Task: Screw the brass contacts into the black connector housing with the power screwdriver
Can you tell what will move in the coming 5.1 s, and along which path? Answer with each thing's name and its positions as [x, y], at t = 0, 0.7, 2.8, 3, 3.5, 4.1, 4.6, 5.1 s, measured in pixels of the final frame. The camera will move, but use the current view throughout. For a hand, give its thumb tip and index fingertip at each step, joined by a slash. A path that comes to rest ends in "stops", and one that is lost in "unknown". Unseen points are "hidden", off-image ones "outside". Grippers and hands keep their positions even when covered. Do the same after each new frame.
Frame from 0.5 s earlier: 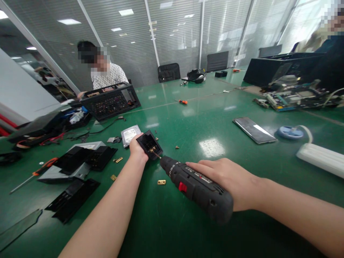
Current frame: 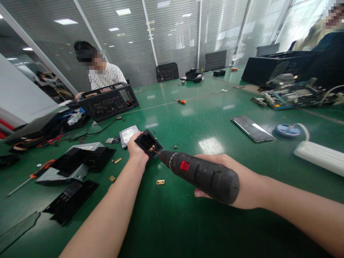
black cordless power screwdriver: [202, 174] [206, 161] [196, 195] [197, 193] [203, 166] [220, 132] [223, 129] [224, 129]
black connector housing: [148, 144] [147, 144] [151, 149] [150, 149] [150, 147] [152, 140] [181, 173] [151, 164]
left hand: [140, 132]/[144, 134] [139, 132]/[142, 133] [146, 134]/[148, 134] [146, 134]/[149, 135] [142, 132]/[146, 136] [147, 127]/[147, 137] [191, 169]/[176, 167] [163, 163]/[146, 163]
right hand: [194, 200]/[194, 180] [196, 183]/[191, 170] [199, 203]/[185, 176] [199, 204]/[184, 176] [201, 186]/[193, 166] [214, 147]/[211, 143] [218, 142]/[211, 136] [218, 142]/[213, 135]

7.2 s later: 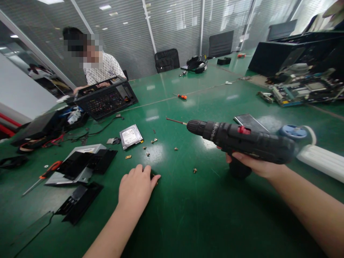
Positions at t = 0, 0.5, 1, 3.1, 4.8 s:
black cordless power screwdriver: [242, 143] [239, 142] [232, 149] [233, 148] [233, 141]
black connector housing: [150, 176] [121, 199] [83, 229] stops
brass contact plate: [158, 188] [158, 188] [158, 188] [159, 173] [156, 165]
brass contact plate: [129, 205] [129, 205] [129, 205] [150, 186] [150, 171]
brass contact plate: [133, 186] [129, 198] stops
right hand: [230, 156]/[226, 156] [228, 157]/[224, 155] [226, 163]/[224, 154] [226, 163]/[224, 152] [225, 154]/[223, 149]

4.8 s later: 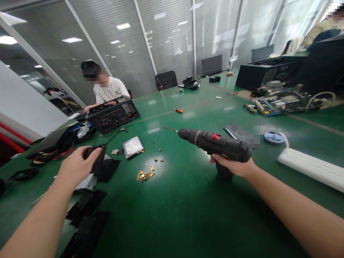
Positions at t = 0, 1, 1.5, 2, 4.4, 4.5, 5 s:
black connector housing: hidden hidden [144, 168] [140, 169] [153, 160] [153, 159] [150, 158]
right hand: [212, 157]/[211, 154] [216, 163]/[212, 156] [218, 165]/[211, 147] [219, 165]/[215, 154] unknown

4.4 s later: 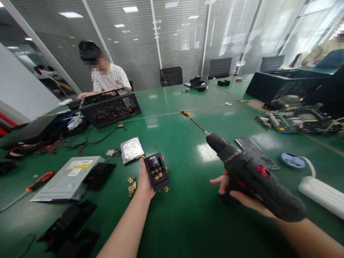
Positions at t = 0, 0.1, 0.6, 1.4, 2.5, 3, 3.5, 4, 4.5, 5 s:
black cordless power screwdriver: hidden [250, 174] [252, 180] [216, 188] [208, 202] [208, 202] [208, 202] [208, 202] [208, 202] [205, 203]
black connector housing: [156, 171] [157, 170] [155, 168] [152, 168] [152, 166] stops
left hand: [144, 159]/[161, 158] [143, 158]/[160, 157] [140, 159]/[159, 159] [139, 160]/[153, 158] [140, 158]/[150, 158] stops

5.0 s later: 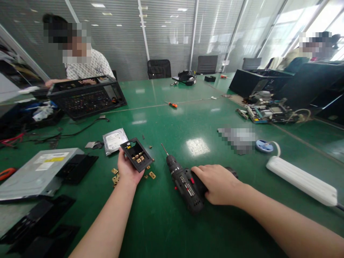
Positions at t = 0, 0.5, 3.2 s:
black cordless power screwdriver: [189, 186] [234, 157] [192, 170]
black connector housing: [137, 155] [136, 155] [146, 163]
left hand: [122, 147]/[134, 146] [121, 148]/[133, 146] [133, 147]/[144, 149]
right hand: [208, 190]/[194, 177] [213, 177]/[213, 149] [206, 174]/[193, 162]

